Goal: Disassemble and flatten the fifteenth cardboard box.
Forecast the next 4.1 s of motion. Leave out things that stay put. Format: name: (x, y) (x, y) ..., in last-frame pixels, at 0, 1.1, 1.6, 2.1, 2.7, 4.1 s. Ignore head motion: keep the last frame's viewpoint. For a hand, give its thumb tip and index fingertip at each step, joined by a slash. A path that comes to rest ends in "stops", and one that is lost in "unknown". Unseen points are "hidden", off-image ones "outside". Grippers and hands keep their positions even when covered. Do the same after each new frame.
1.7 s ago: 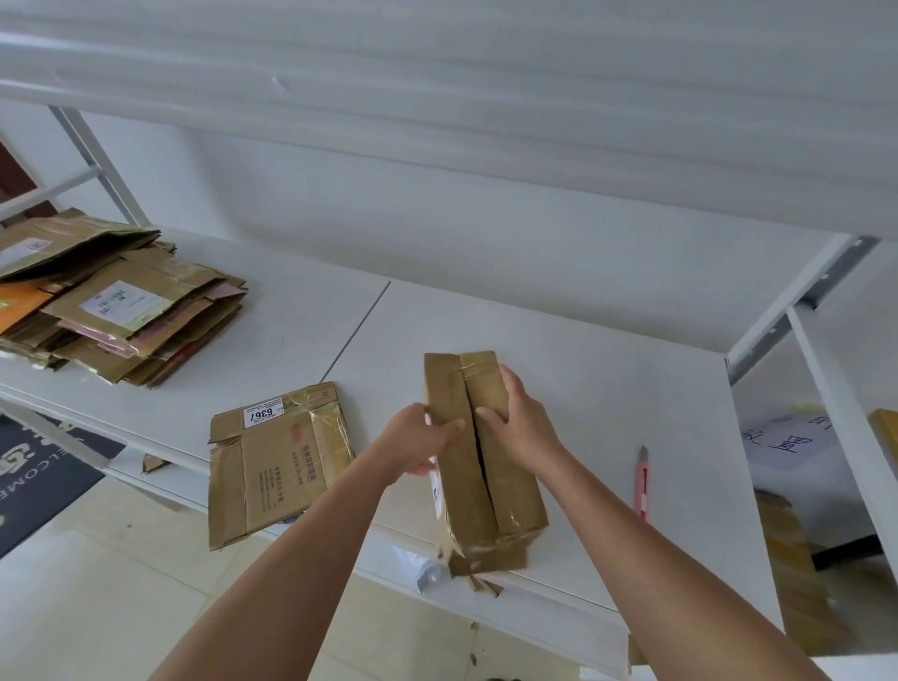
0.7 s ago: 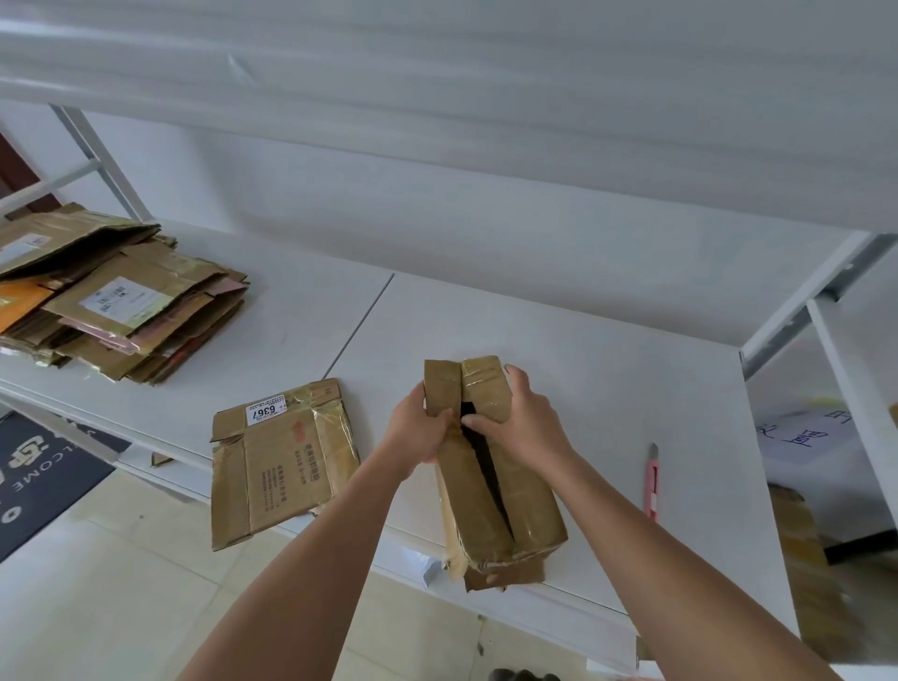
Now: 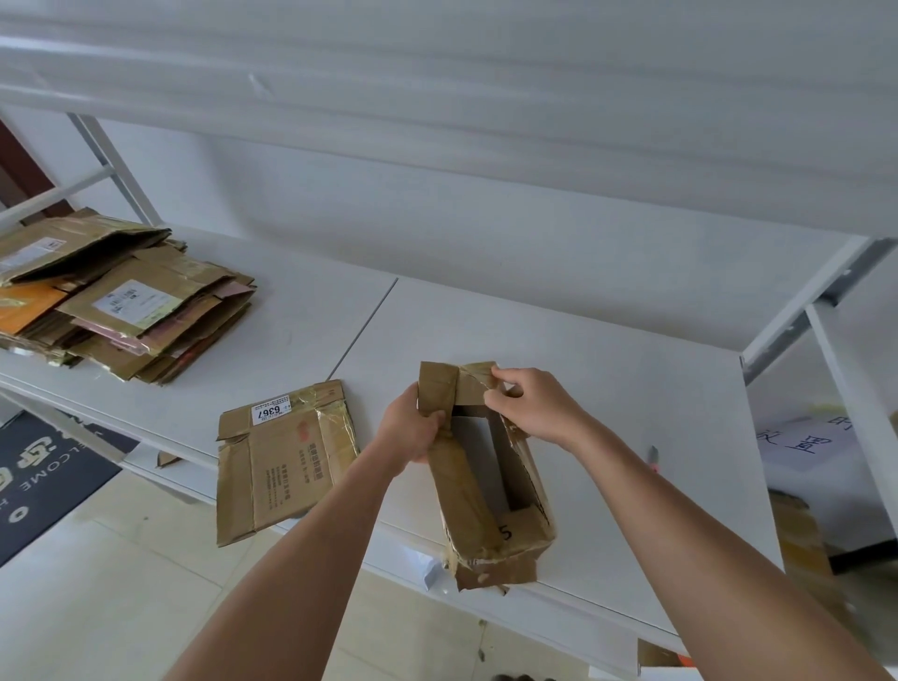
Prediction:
brown cardboard box with white shipping label: (483, 470) (489, 390) (488, 396) (481, 397) (509, 386) (516, 402)
left hand: (439, 406)/(436, 387) (486, 385)/(484, 334) (479, 391)/(485, 353) (444, 374)/(460, 342) (452, 371)/(479, 335) (468, 407)/(503, 345)
right hand: (484, 389)/(490, 361) (487, 385)/(531, 331) (509, 391)/(528, 337) (517, 415)/(513, 352) (582, 403)/(560, 365) (542, 381)/(533, 342)

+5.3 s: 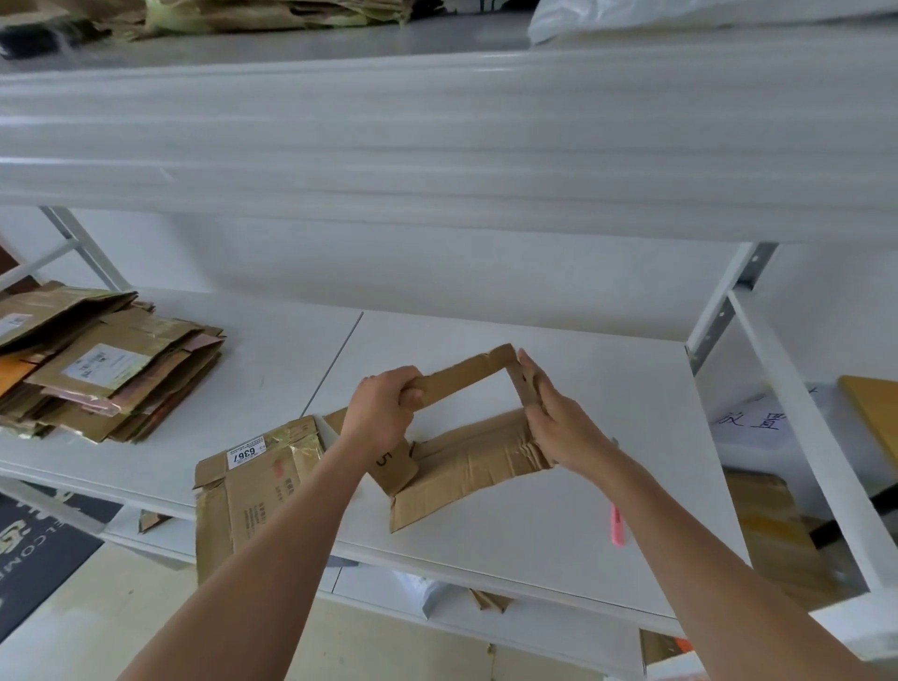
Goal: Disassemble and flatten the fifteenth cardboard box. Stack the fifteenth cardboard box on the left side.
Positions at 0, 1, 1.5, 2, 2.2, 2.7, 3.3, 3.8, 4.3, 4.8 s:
brown cardboard box with white shipping label: (456, 438) (456, 419) (453, 462) (455, 448) (462, 477) (476, 497) (475, 495) (467, 484) (489, 493) (313, 426)
left hand: (405, 390)/(415, 400) (395, 430)/(359, 412) (339, 541)/(374, 494) (381, 501)/(398, 492) (407, 533)/(423, 511) (438, 512)/(425, 473) (434, 495)/(422, 456) (434, 496)/(421, 456) (433, 495)/(429, 503) (233, 453)/(240, 461)
right hand: (526, 395)/(523, 346) (555, 391)/(553, 370) (576, 469)/(517, 446) (494, 460)/(513, 432) (491, 477)/(501, 439) (473, 444)/(488, 413) (463, 438)/(482, 407) (459, 527)/(476, 482) (512, 524)/(523, 490) (338, 445)/(370, 399)

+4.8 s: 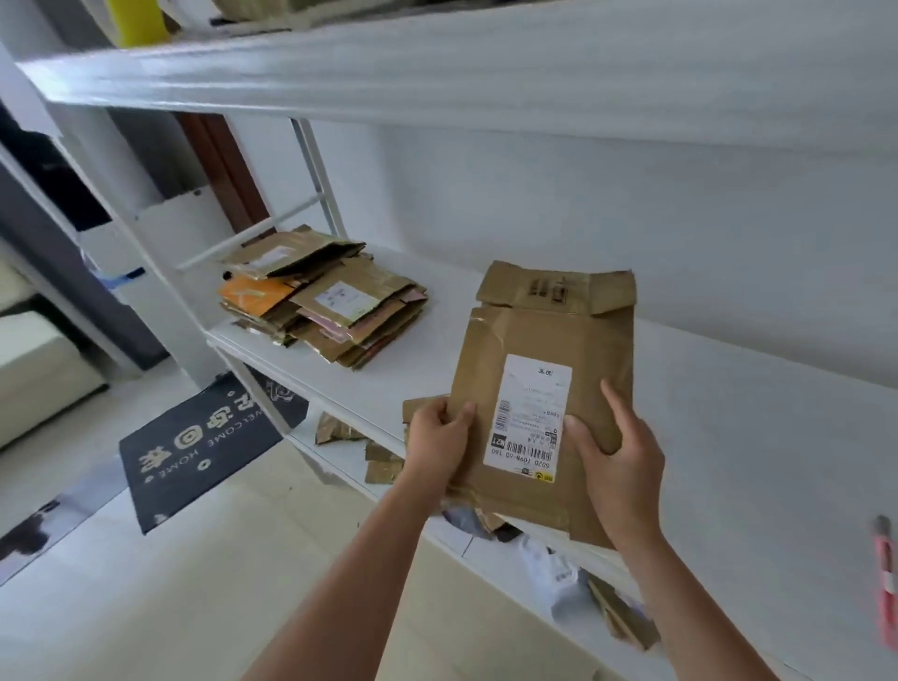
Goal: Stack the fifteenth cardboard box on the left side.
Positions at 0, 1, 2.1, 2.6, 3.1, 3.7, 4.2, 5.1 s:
brown cardboard box with white shipping label: (544, 393) (270, 244) (278, 257) (258, 237) (266, 267) (270, 269) (287, 284) (268, 262)
left hand: (467, 399)/(472, 408) (215, 268)/(219, 275) (257, 294)/(277, 270) (242, 285)/(257, 253) (242, 284)/(250, 262) (255, 280)/(251, 247) (280, 274)/(288, 256) (271, 254)/(279, 245)
right hand: (569, 419)/(604, 381) (287, 244)/(314, 228) (280, 269)/(299, 255) (264, 249)/(290, 241) (273, 292)/(300, 285) (276, 294)/(294, 286) (293, 272)/(322, 259) (267, 260)/(288, 234)

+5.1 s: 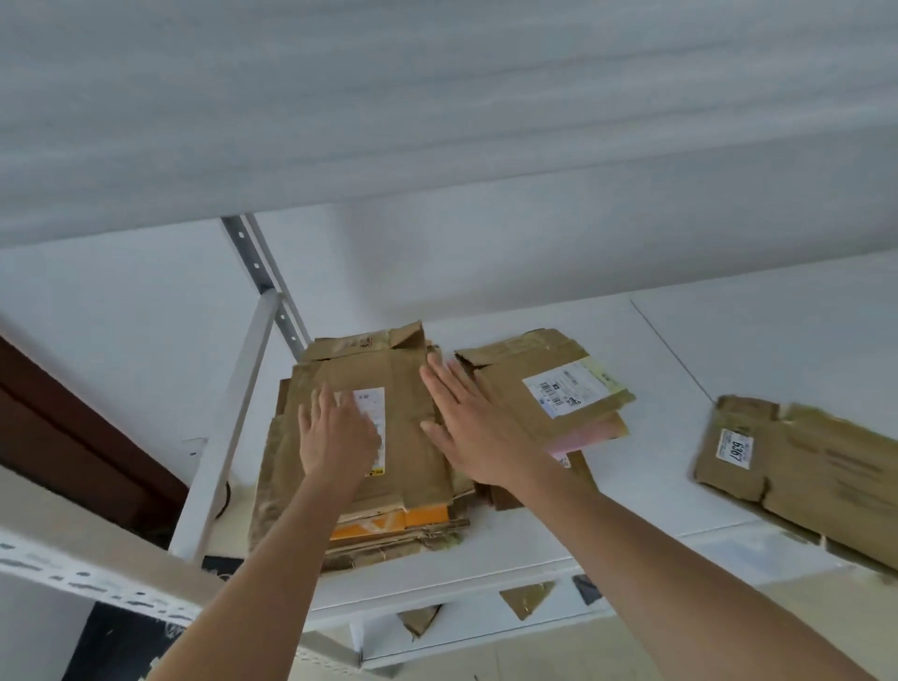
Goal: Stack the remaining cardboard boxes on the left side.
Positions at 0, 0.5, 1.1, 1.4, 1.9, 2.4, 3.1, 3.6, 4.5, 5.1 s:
flattened cardboard box with 6367 sticker: (803, 475) (891, 477) (866, 484) (887, 456) (758, 349) (581, 385) (570, 403) (609, 405) (585, 411) (579, 412)
small stack of flattened cardboard with pink layer: (547, 400) (547, 400) (547, 400) (547, 400) (547, 400) (547, 400) (554, 488) (598, 485) (585, 493) (584, 489)
left hand: (361, 410)/(344, 390) (675, 416)/(676, 404) (773, 486)/(746, 492) (798, 469)/(764, 416) (588, 380)/(575, 372) (527, 417)/(487, 386) (527, 439)/(474, 409) (573, 434)/(515, 408) (544, 446)/(488, 418) (532, 425)/(499, 395)
right hand: (422, 417)/(427, 360) (739, 414)/(747, 377) (803, 465)/(829, 427) (825, 438)/(830, 425) (716, 347)/(711, 332) (590, 381)/(595, 365) (581, 417)/(577, 421) (619, 409)/(611, 412) (598, 416)/(595, 413) (559, 400)/(557, 367)

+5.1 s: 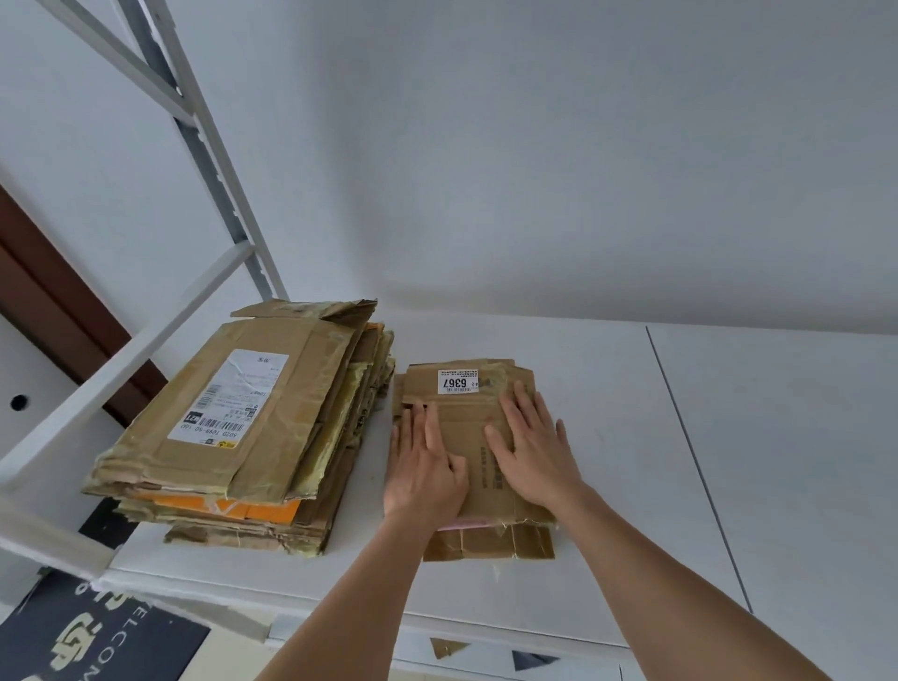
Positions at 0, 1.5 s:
flattened cardboard box with 6367 sticker: (470, 442) (452, 436)
left hand: (448, 445)/(424, 402) (447, 467)/(441, 423)
right hand: (489, 424)/(505, 386) (487, 464)/(522, 422)

